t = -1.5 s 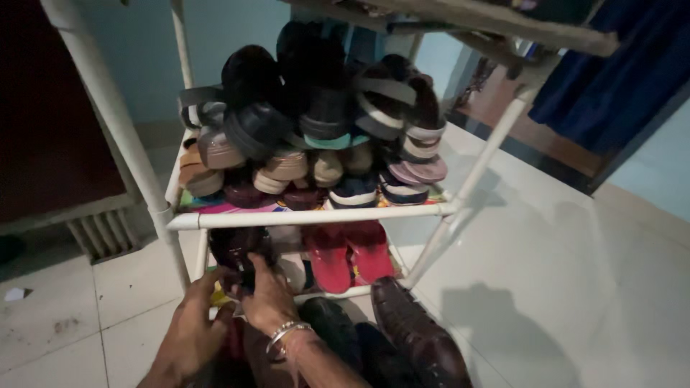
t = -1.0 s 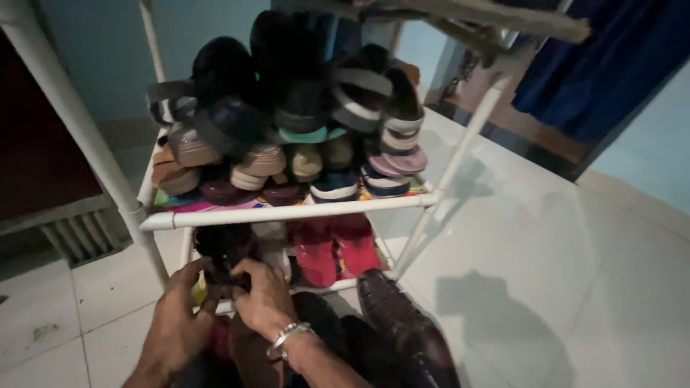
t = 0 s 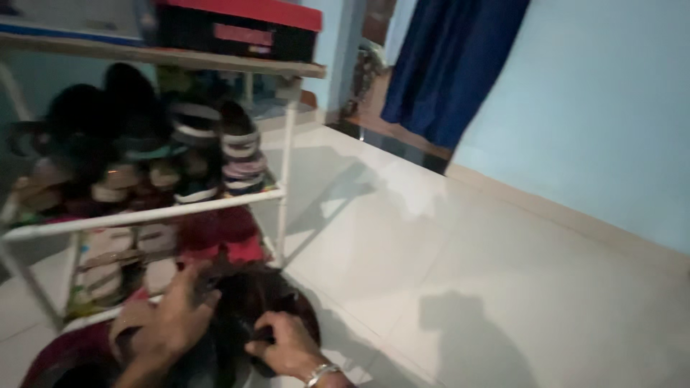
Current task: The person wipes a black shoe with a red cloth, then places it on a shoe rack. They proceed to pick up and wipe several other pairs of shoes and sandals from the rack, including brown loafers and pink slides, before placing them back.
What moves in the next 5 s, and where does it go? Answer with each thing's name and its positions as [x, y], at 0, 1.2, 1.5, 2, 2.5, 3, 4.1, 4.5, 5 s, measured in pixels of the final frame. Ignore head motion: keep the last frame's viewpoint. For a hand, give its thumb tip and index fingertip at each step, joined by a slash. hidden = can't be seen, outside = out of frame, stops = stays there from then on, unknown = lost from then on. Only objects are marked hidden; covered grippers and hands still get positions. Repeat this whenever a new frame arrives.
dark brown leather sandal: [257, 307] [283, 303] stops
red flip-flop: [239, 235] [239, 235] [239, 235] [241, 240] [241, 231] [245, 231] [140, 348] [146, 340] [146, 340]
left hand: [214, 293]/[203, 264] [186, 278]/[179, 256] [208, 268]/[203, 250] [215, 268]/[209, 247] [208, 270]/[204, 249] [197, 262]/[189, 240] [116, 353]/[103, 340] [134, 293]/[110, 269] [174, 266]/[160, 250]
right hand: [250, 348]/[259, 331] [230, 269]/[239, 255] [245, 258]/[252, 251] [251, 257]/[254, 253] [254, 239]/[255, 235] [271, 241]/[268, 234] [180, 361]/[184, 343] [183, 295]/[185, 287] [196, 274]/[204, 266]

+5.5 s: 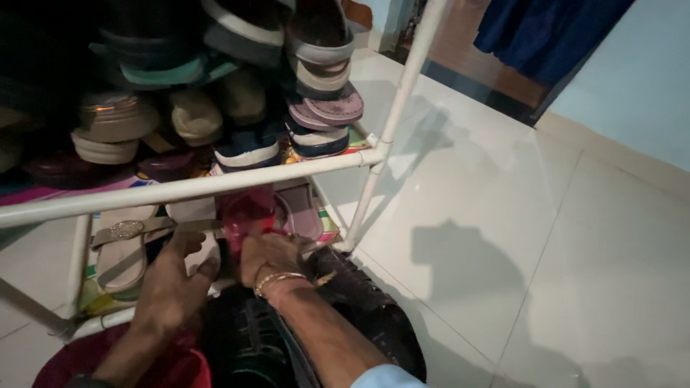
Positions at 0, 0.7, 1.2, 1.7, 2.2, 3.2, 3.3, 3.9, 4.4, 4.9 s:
red flip-flop: [248, 221] [243, 214] [247, 324] [247, 335] [238, 313] [253, 331] stops
left hand: [214, 259]/[198, 239] [184, 263]/[164, 235] [184, 313]/[165, 277] [203, 350]/[183, 308] [193, 366]/[172, 308] [172, 315]/[137, 275] [175, 301]/[151, 266] [257, 253]/[251, 224] [263, 258]/[253, 232] [257, 251]/[248, 224]
right hand: [251, 265]/[252, 260] [246, 245]/[269, 237] outside/[290, 372] outside outside/[249, 348] [213, 311]/[229, 305] [231, 278]/[243, 271] [282, 237]/[300, 224] [291, 235]/[310, 229] [292, 230]/[309, 226]

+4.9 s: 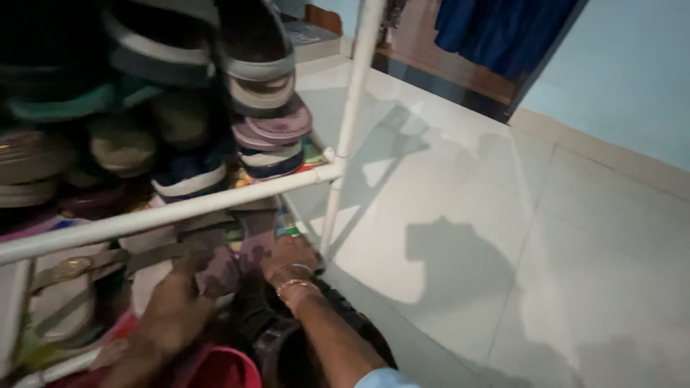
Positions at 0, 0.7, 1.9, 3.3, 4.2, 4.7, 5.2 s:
pink slide with gold strap: [259, 232] [262, 229] [417, 287] [425, 297] stops
pink slide with gold strap: [211, 253] [211, 253] [211, 253] [211, 253] [204, 243] [210, 234] [295, 245]
left hand: [218, 281]/[207, 251] [219, 288]/[203, 261] [408, 285]/[376, 250] [230, 283]/[209, 242] [187, 290]/[174, 261] [191, 271]/[172, 237] [273, 276]/[270, 226]
right hand: [260, 252]/[280, 245] [253, 260]/[291, 227] [460, 309]/[448, 297] [266, 293]/[275, 274] [209, 290]/[217, 260] [207, 250]/[216, 245] [318, 274]/[332, 248]

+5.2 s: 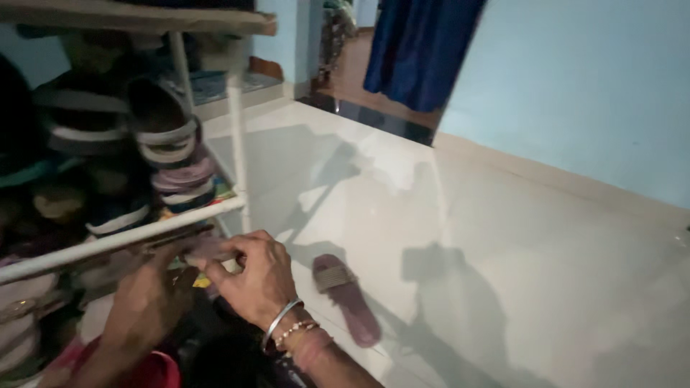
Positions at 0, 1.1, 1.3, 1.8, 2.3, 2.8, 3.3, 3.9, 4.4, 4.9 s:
pink slide with gold strap: [192, 250] [310, 284] [306, 280] [298, 282] stops
beige toe-ring sandal: [98, 287] [98, 287] [98, 287] [98, 287] [98, 287] [98, 287] [104, 302] [104, 286] [185, 270] [327, 264]
left hand: [187, 280]/[185, 243] [293, 305]/[272, 269] [279, 301]/[261, 262] [222, 285]/[190, 259] [64, 331]/[39, 303] [91, 327]/[87, 314] [93, 335]/[93, 328] [76, 296]/[83, 291] [155, 274]/[147, 281] [327, 264]/[305, 240]
right hand: [205, 266]/[222, 250] [317, 306]/[324, 286] [322, 304]/[325, 286] [255, 289]/[257, 272] [136, 308]/[140, 291] [110, 314]/[117, 297] [113, 326]/[122, 323] [106, 275]/[115, 272] [208, 270]/[210, 271] [362, 274]/[356, 265]

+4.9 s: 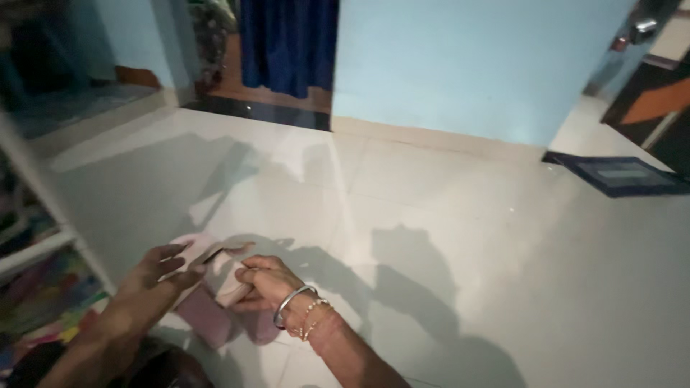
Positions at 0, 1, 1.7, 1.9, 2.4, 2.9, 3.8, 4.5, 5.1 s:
beige toe-ring sandal: [218, 269] [282, 274] [296, 288] stops
beige toe-ring sandal: outside outside outside outside outside outside outside [79, 310] [255, 276]
left hand: [200, 269]/[179, 251] [262, 268]/[229, 243] outside outside outside outside outside [60, 361]/[39, 337] [219, 297]/[196, 268]
right hand: [240, 272]/[240, 263] [284, 281]/[294, 260] outside/[24, 295] outside outside outside outside [83, 314]/[91, 315] [258, 286]/[253, 278]

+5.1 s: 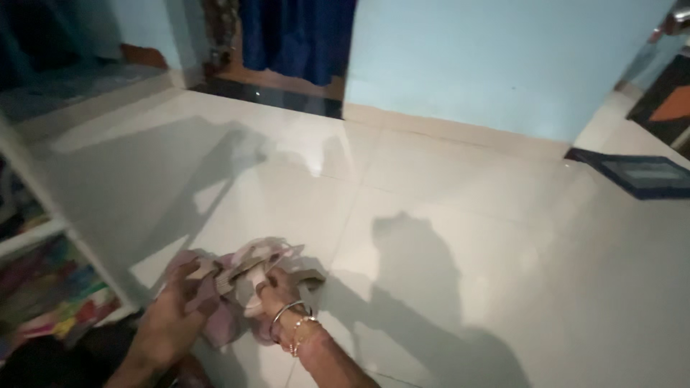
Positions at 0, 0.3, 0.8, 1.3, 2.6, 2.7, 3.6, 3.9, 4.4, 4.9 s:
beige toe-ring sandal: [257, 272] [272, 277] [262, 280] stops
left hand: [216, 296]/[191, 263] [230, 294]/[214, 264] [191, 267]/[156, 209] outside outside outside outside outside outside outside
right hand: [259, 284]/[254, 274] [269, 294]/[270, 279] [238, 258]/[254, 220] outside outside outside outside outside outside outside

